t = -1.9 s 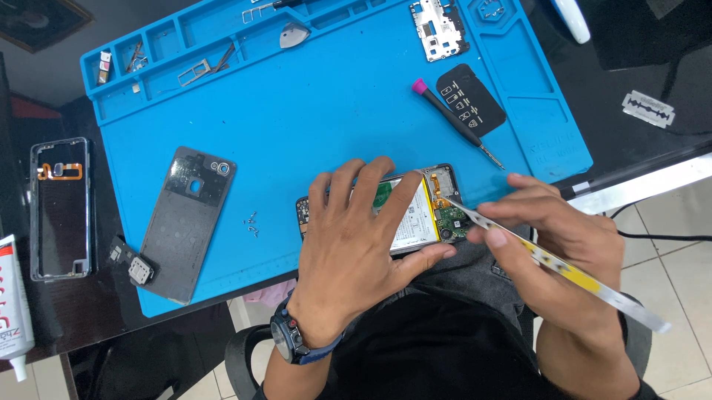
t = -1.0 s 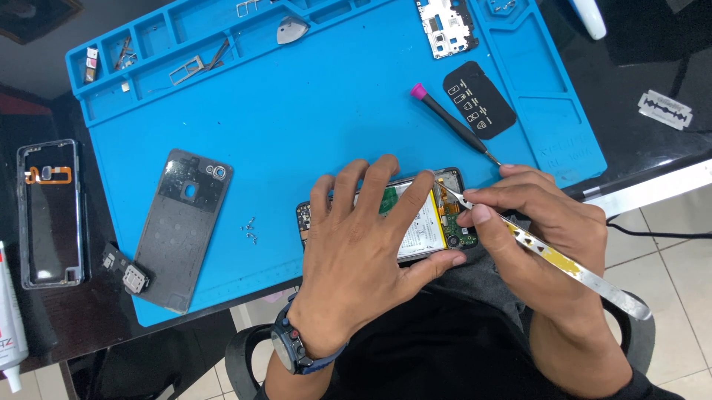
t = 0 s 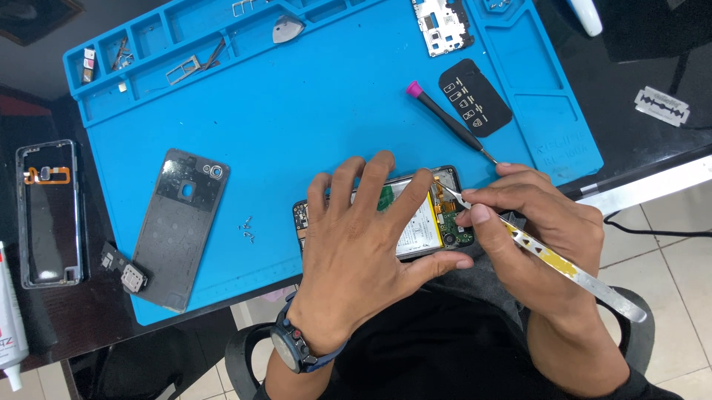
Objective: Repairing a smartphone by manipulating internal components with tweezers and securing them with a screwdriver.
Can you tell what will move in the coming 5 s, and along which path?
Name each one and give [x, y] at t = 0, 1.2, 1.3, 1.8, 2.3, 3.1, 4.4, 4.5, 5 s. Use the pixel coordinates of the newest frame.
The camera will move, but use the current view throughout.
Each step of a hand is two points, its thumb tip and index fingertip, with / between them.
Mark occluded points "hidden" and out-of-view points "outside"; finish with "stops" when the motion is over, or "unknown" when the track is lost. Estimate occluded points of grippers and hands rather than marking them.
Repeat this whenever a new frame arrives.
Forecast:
metal tweezers with yellow band: [542, 252] [524, 302] [522, 302] [532, 308] [550, 306] [533, 292] [538, 300] [537, 298] [542, 297]
left hand: [466, 262]/[427, 176] [465, 260]/[423, 173] [462, 261]/[423, 174] [461, 262]/[425, 174] [458, 277]/[424, 191] [451, 262]/[427, 212] [457, 266]/[441, 212] stops
right hand: [471, 206]/[470, 198] [452, 243]/[465, 240] [453, 241]/[463, 241] [459, 256]/[463, 246] [486, 268]/[500, 244] [476, 256]/[486, 243] [479, 262]/[492, 245] [479, 261]/[490, 245] [485, 259]/[495, 243]

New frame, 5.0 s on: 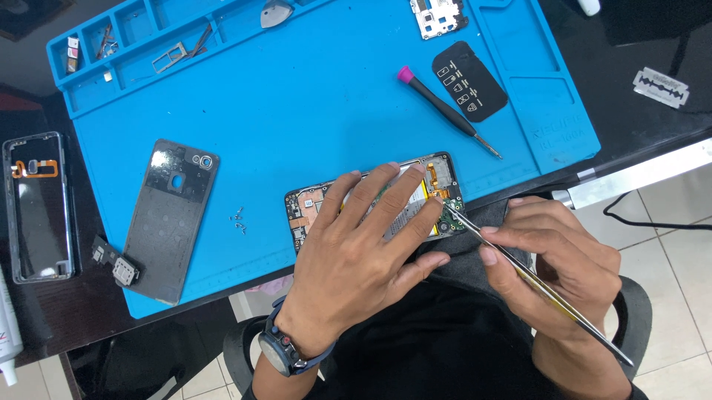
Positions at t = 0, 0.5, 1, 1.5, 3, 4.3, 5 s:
metal tweezers with yellow band: [537, 283] [542, 285] [541, 285] [529, 295] [566, 289] [558, 295] [556, 294]
left hand: [451, 254]/[436, 204] [449, 257]/[436, 203] [450, 261]/[438, 205] [453, 262]/[439, 203] [451, 251]/[441, 206] [446, 198]/[437, 200] [451, 205]/[439, 201]
right hand: [479, 247]/[490, 230] [482, 245]/[495, 233] [482, 244]/[490, 233] [474, 244]/[480, 242] [490, 240]/[490, 235] stops

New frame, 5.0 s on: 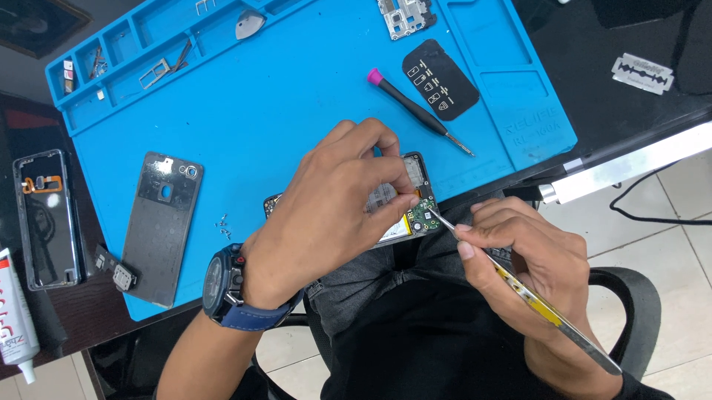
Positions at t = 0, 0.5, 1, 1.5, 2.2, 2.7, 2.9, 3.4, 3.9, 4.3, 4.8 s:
metal tweezers with yellow band: [525, 292] [524, 292] [522, 292] [523, 292] [521, 290] [521, 293] [518, 290] [518, 289] [513, 293] stops
left hand: [420, 205]/[409, 201] [419, 203]/[408, 201] [414, 200]/[404, 194] [396, 194]/[402, 191] [399, 186]/[402, 187] [413, 187]/[402, 205] [403, 199]/[408, 194] [402, 231]/[400, 216] [397, 241]/[410, 205] stops

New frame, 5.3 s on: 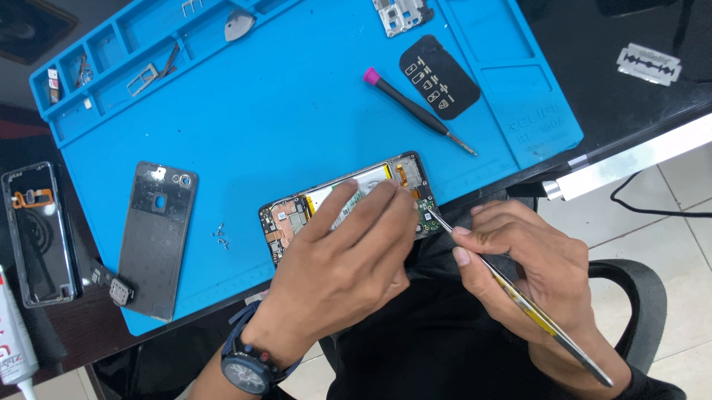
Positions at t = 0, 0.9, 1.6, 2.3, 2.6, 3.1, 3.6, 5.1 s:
metal tweezers with yellow band: [520, 298] [515, 328] outside outside outside [481, 384] [444, 369] [420, 113]
opened smartphone with exposed battery: [349, 210] [354, 237] [332, 308] [329, 317] [327, 311] [333, 218] [347, 206] [347, 206]
small black and silver speaker module: [112, 284] [112, 284] [112, 284] [112, 284] [112, 284] [112, 284] [112, 284] [90, 324]
left hand: [394, 243]/[410, 209] [412, 247]/[426, 240] [413, 323]/[411, 322] [414, 339]/[410, 328] [404, 314]/[407, 331] [389, 244]/[376, 204] [412, 240]/[376, 159] [152, 327]/[38, 341]
right hand: [454, 247]/[458, 243] [465, 265]/[489, 234] [422, 327]/[437, 296] [425, 334]/[441, 308] [419, 331]/[436, 304] [495, 269]/[511, 220] [495, 244]/[505, 210] unknown

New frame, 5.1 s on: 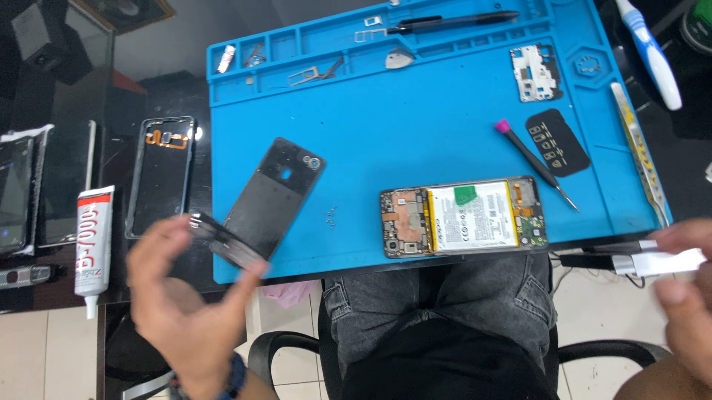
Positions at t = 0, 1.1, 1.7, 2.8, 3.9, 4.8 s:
small black and silver speaker module: [226, 242] [532, 202] [528, 202] [535, 205] [532, 196] [532, 196]
black screwdriver with pink cap: [535, 164] [535, 164] [535, 164] [535, 164] [553, 128] [353, 183]
left hand: [273, 262]/[200, 238] [522, 245]/[530, 232] [519, 244]/[528, 228] [519, 243]/[525, 237] [530, 251]/[531, 228] [474, 244]/[482, 256]

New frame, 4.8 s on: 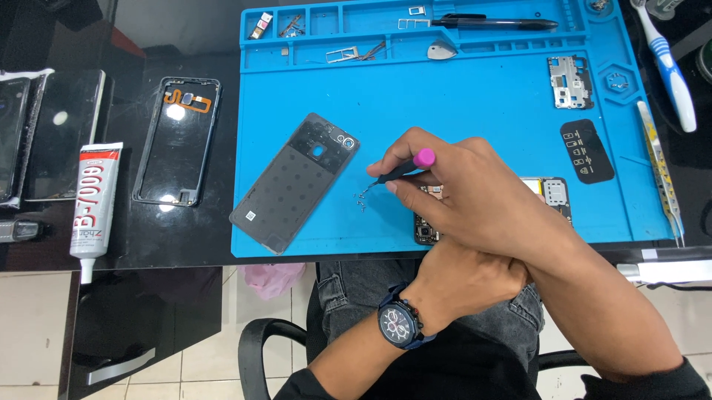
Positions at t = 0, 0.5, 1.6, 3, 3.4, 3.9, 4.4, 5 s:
black screwdriver with pink cap: [399, 171] [405, 174] [700, 163] outside outside stops
tiny screw: hidden [363, 195] [579, 187] [594, 177] stops
left hand: [497, 247]/[502, 259] [498, 250]/[503, 257] [594, 224]/[572, 199] [560, 206]/[552, 204] [567, 211]/[558, 214] stops
right hand: [392, 187]/[385, 169] [394, 190]/[384, 174] [655, 173]/outside [660, 165]/outside [644, 164]/outside [645, 163]/outside [647, 160]/outside [646, 164]/outside

